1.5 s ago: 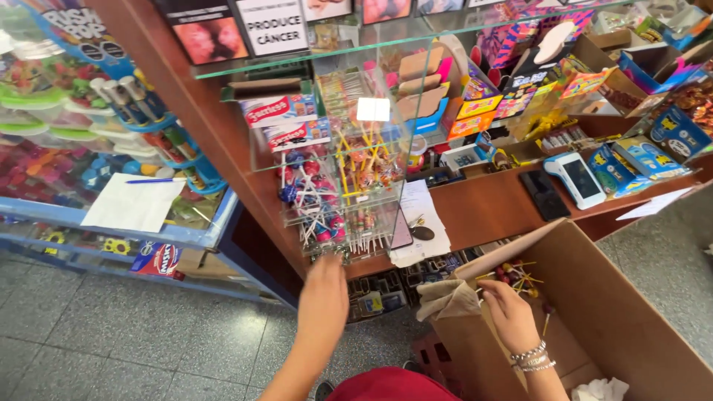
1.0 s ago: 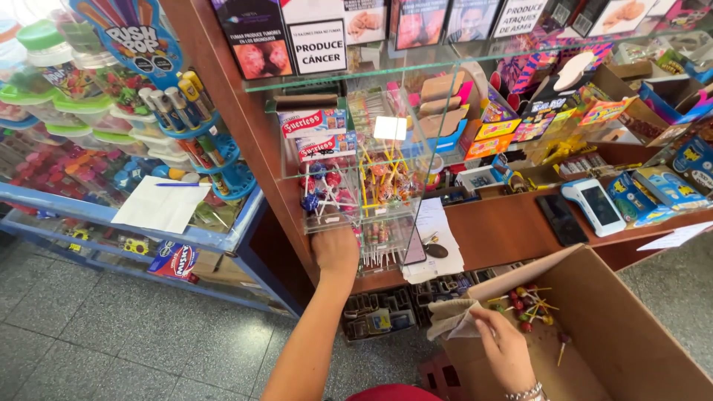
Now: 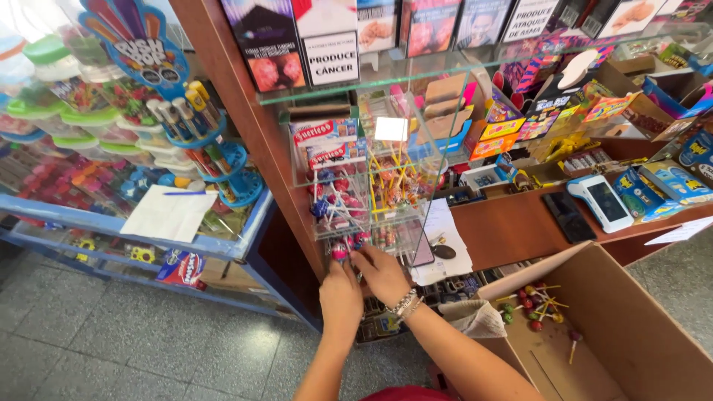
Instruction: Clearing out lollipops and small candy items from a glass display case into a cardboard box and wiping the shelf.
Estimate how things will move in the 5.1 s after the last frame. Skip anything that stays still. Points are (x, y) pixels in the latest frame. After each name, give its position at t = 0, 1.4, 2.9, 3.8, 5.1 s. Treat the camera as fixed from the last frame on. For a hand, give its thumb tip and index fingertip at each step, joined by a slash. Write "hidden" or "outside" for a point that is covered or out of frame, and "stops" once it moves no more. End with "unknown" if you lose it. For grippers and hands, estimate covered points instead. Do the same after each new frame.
small bunch of pink and blue lollipops: (348, 246) (544, 313) hidden hidden (545, 383)
handful of pink and blue lollipops: hidden hidden hidden (361, 244) (618, 313)
left hand: (347, 263)/(347, 273) (493, 357)/(498, 333) (352, 227)/(359, 214) (365, 270)/(368, 257) (503, 287)/(513, 298)
right hand: (354, 253)/(358, 267) (557, 351)/(554, 356) (501, 327)/(504, 321) (375, 251)/(356, 254) (558, 322)/(560, 308)

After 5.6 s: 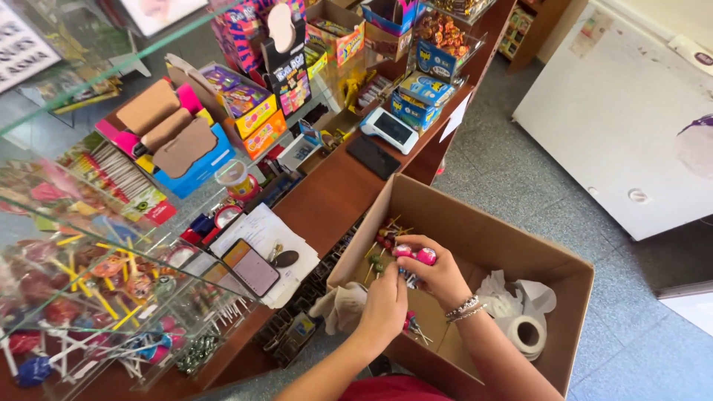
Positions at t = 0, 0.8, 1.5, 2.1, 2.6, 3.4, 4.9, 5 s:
handful of pink and blue lollipops: (413, 257) (417, 306) stops
small cluster of pink and blue lollipops: hidden (163, 340) (163, 340) (163, 340) hidden hidden (436, 289) (447, 299)
left hand: (399, 274)/(405, 277) (363, 327)/(376, 326) (293, 365)/(306, 358) (220, 365)/(225, 349) outside/(282, 393) outside (273, 383)/(285, 367) (278, 378)/(291, 365)
right hand: (397, 261)/(394, 248) (421, 328)/(414, 299) (431, 311)/(422, 298) (412, 279)/(405, 272) (168, 357)/(150, 348) (151, 355)/(155, 344) (442, 300)/(445, 305) (449, 313)/(448, 318)

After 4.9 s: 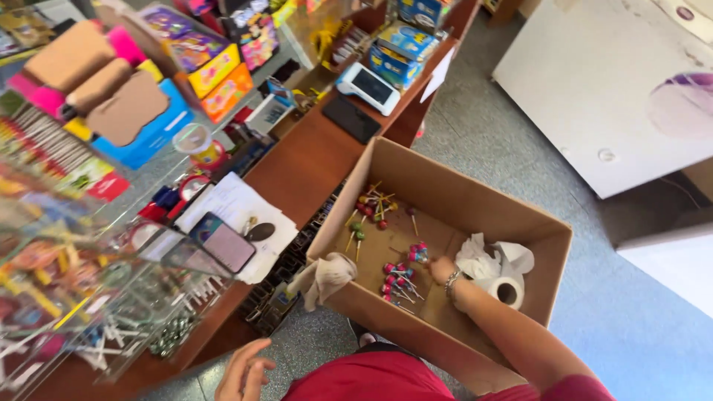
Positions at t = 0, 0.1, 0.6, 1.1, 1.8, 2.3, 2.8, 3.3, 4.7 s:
small cluster of pink and blue lollipops: (418, 254) (428, 263) (414, 277) hidden hidden hidden hidden hidden hidden
left hand: (258, 360)/(269, 343) (263, 356)/(275, 341) (253, 356)/(265, 346) (246, 376)/(257, 362) outside outside outside outside (122, 379)/(143, 352)
right hand: (423, 264)/(426, 269) (429, 276)/(428, 281) (418, 289)/(427, 301) (295, 314)/(293, 307) (135, 333)/(143, 320) (128, 328)/(134, 341) (144, 312)/(149, 322) (147, 310)/(143, 296) (153, 347)/(155, 331)

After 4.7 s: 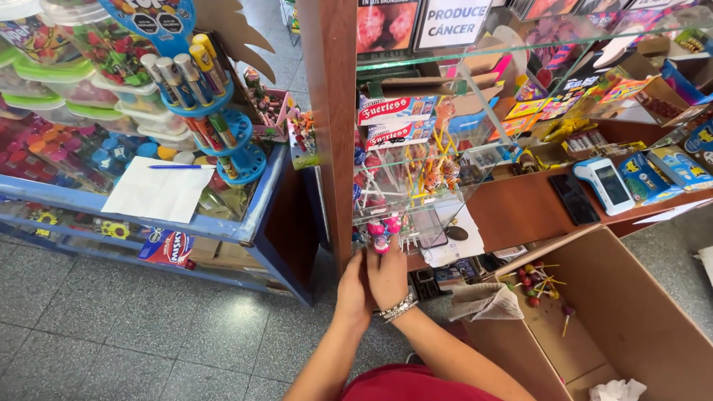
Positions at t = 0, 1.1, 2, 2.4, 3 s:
large bunch of pink lollipops: (383, 232) (407, 255) (555, 338) (510, 371) (538, 369)
single pink and blue lollipop: hidden (362, 259) (536, 281) (483, 267) (566, 334)
left hand: (360, 252)/(374, 247) (363, 258)/(372, 240) (538, 271)/(546, 262) (485, 259)/(493, 251) (578, 345)/(582, 332)
right hand: (374, 249)/(378, 240) (402, 278)/(405, 266) (560, 353)/(558, 366) (503, 387)/(503, 399) (566, 374)/(559, 370)

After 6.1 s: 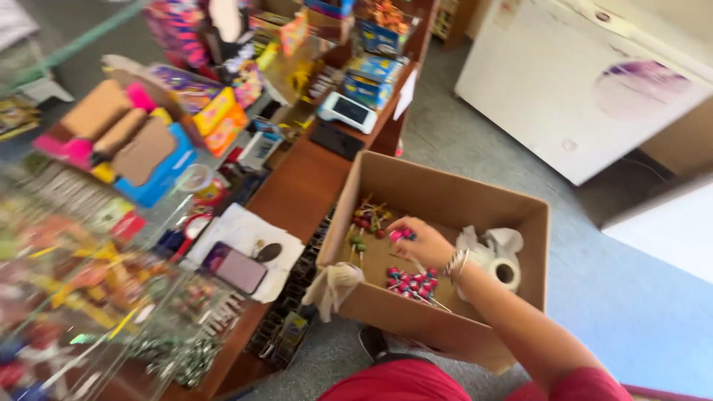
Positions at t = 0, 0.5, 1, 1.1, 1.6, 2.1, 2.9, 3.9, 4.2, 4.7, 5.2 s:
beige cleaning cloth: (333, 285) (333, 285) (333, 285) (333, 285) (332, 295) (266, 333) (260, 326) (260, 322) (267, 321) (259, 330) (267, 326)
few pink and blue lollipops: (402, 235) (416, 301) (397, 280) hidden hidden hidden hidden hidden hidden hidden hidden
right hand: (394, 252)/(387, 234) (416, 309)/(406, 298) (395, 266)/(389, 267) (372, 268)/(366, 265) (344, 258)/(356, 266) (265, 354)/(269, 352) (213, 281)/(227, 282) (217, 304)/(219, 273) (204, 296)/(213, 292) (219, 320)/(220, 303) (227, 307)/(229, 299)

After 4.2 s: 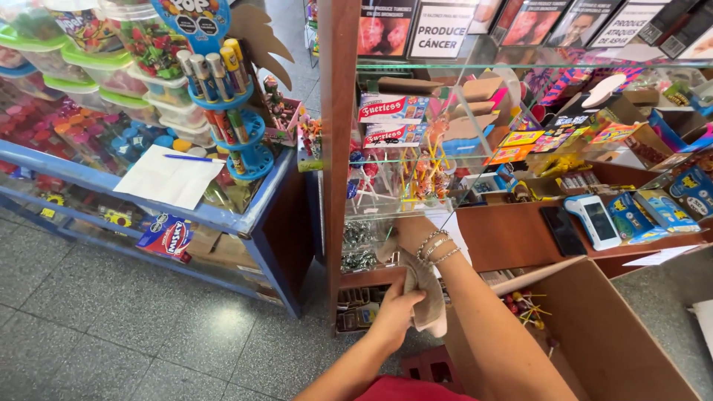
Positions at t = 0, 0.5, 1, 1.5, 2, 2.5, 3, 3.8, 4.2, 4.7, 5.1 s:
beige cleaning cloth: (423, 290) (420, 289) (422, 292) (420, 296) (411, 287) (371, 284) (373, 308) (375, 301) (386, 317) (380, 308) (381, 298)
left hand: (422, 296)/(423, 275) (419, 295)/(420, 274) (420, 294)/(423, 276) (422, 295)/(421, 272) (414, 290)/(402, 270) (382, 313)/(387, 303) (371, 296)/(368, 271) (374, 295)/(371, 273) (384, 300)/(379, 277) (380, 295)/(371, 269) (378, 295)/(370, 274)
right hand: (393, 234)/(396, 238) (391, 256)/(403, 248) (398, 255)/(403, 252) (396, 228)/(397, 231) (398, 224)/(402, 235) (374, 272)/(364, 252) (346, 240)/(346, 247) (340, 216)/(340, 220) (349, 248)/(351, 258) (328, 219)/(328, 218) (327, 222)/(333, 227)

